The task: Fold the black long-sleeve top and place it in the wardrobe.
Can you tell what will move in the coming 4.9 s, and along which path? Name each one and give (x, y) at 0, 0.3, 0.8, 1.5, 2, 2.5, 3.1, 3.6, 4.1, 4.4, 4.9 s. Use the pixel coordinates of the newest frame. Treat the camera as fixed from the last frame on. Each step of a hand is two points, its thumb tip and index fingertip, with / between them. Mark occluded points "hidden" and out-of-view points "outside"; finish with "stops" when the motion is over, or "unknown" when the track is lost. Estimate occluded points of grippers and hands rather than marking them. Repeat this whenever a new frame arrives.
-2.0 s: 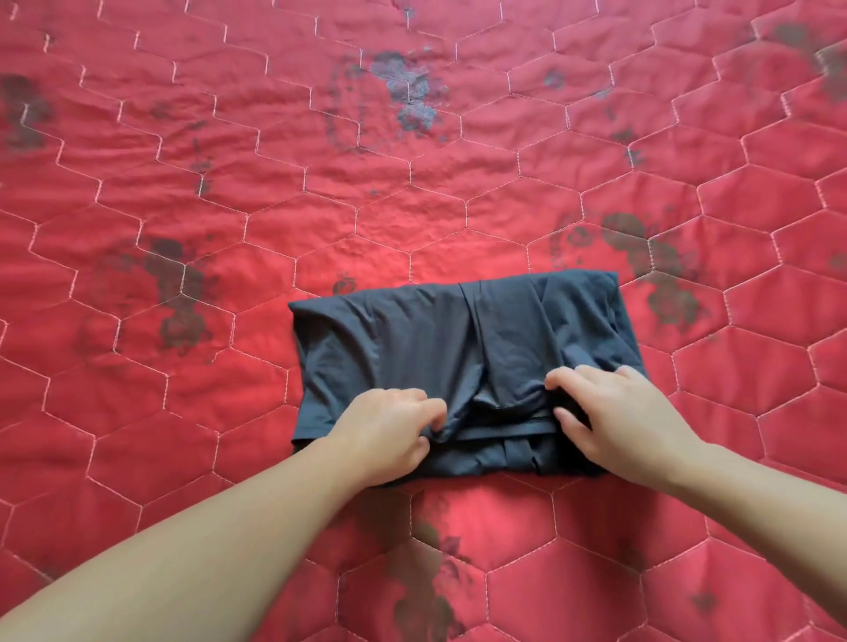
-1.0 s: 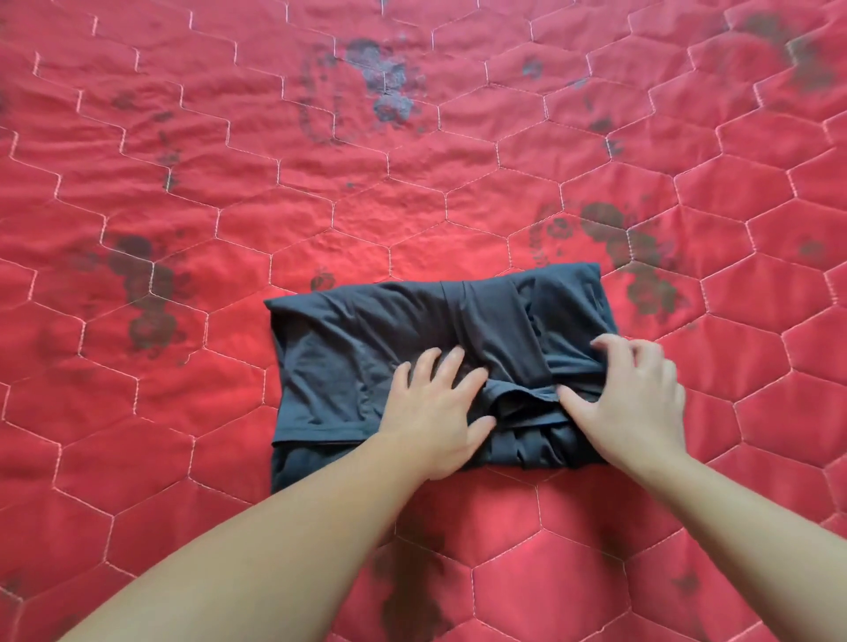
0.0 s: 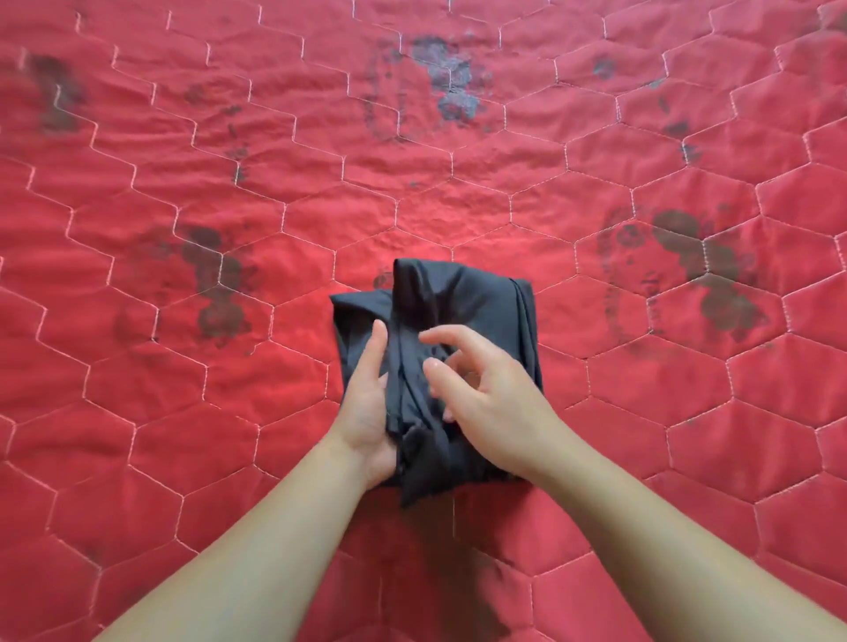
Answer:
black long-sleeve top: (450, 377) (439, 369) (420, 376) (425, 383) (419, 381) (402, 416) (390, 423) (398, 425) (410, 431) (401, 413) outside
left hand: (396, 321)/(463, 364) (412, 375)/(417, 366) (370, 374)/(365, 381) (398, 298)/(380, 272) (444, 423)/(435, 375) (324, 406)/(283, 372) (351, 469)/(337, 470) (317, 392)/(335, 438) (319, 387)/(362, 418) (295, 377)/(370, 391) unknown
right hand: (425, 366)/(413, 347) (473, 406)/(462, 399) (455, 393)/(480, 356) (438, 325)/(450, 277) (415, 319)/(428, 281) (457, 389)/(499, 403) (427, 457)/(459, 441) (421, 364)/(443, 372) (447, 368)/(443, 380) (445, 336)/(436, 342) unknown

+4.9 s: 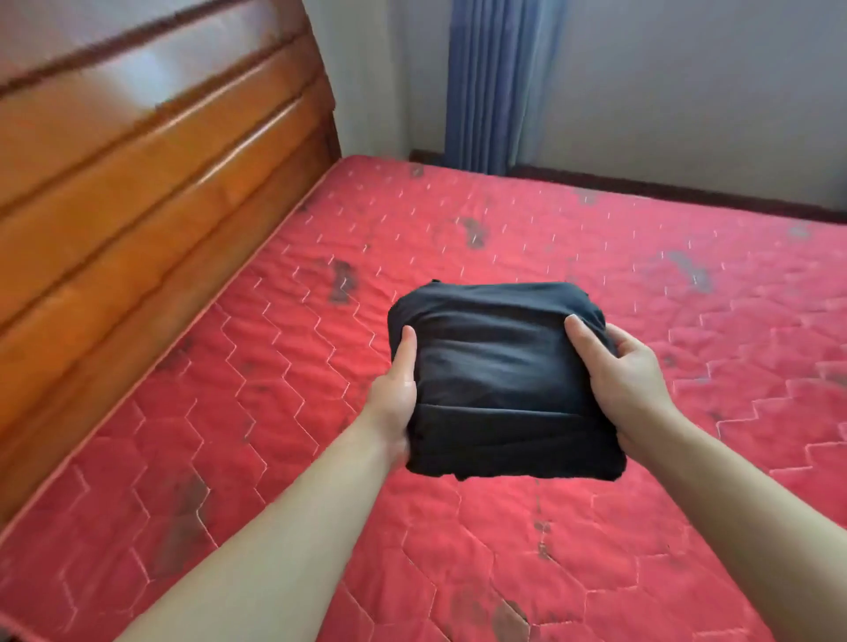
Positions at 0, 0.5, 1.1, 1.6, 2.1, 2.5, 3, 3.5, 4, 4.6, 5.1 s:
black long-sleeve top: (503, 380) (90, 527) hidden hidden hidden hidden hidden hidden hidden hidden hidden
right hand: (567, 317)/(557, 326) (165, 228)/(168, 314) unknown

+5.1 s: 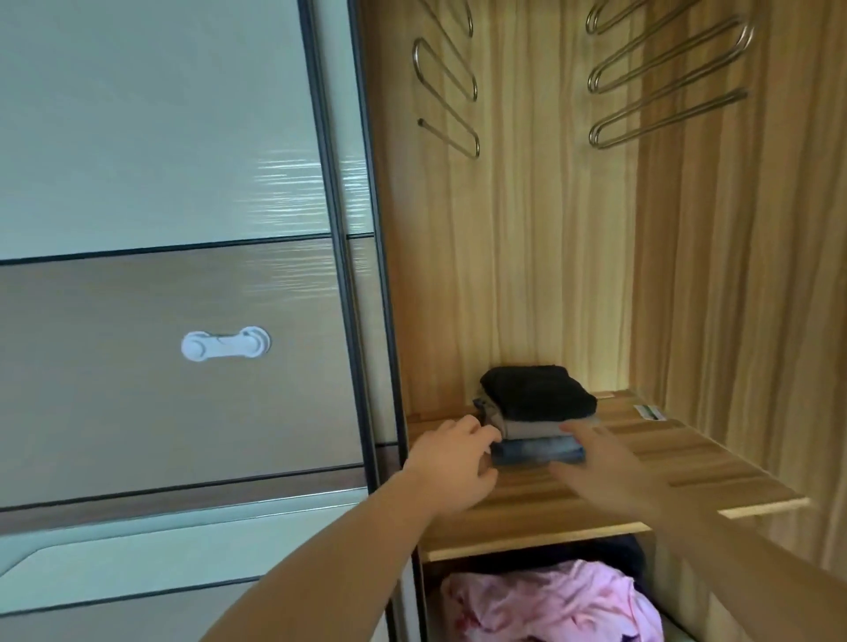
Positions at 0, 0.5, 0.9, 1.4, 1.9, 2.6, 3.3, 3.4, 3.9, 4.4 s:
sliding wardrobe door: (172, 331) (94, 343) (128, 334) (186, 330) (308, 318) (477, 294) (614, 270) (626, 269) (659, 267) (650, 262)
left hand: (495, 467)/(501, 437) (300, 454)/(330, 430) (271, 450)/(308, 427) (336, 425)/(372, 406) (440, 423)/(486, 395) (626, 387)/(652, 374) (797, 370)/(807, 349) (816, 371)/(825, 349) outside (840, 386)/outside
right hand: (550, 462)/(559, 420) (353, 435)/(377, 432) (300, 440)/(363, 423) (345, 451)/(398, 423) (444, 440)/(501, 414) (620, 406)/(673, 397) (781, 383)/(826, 382) (799, 381)/(841, 379) (839, 377)/outside (843, 397)/outside

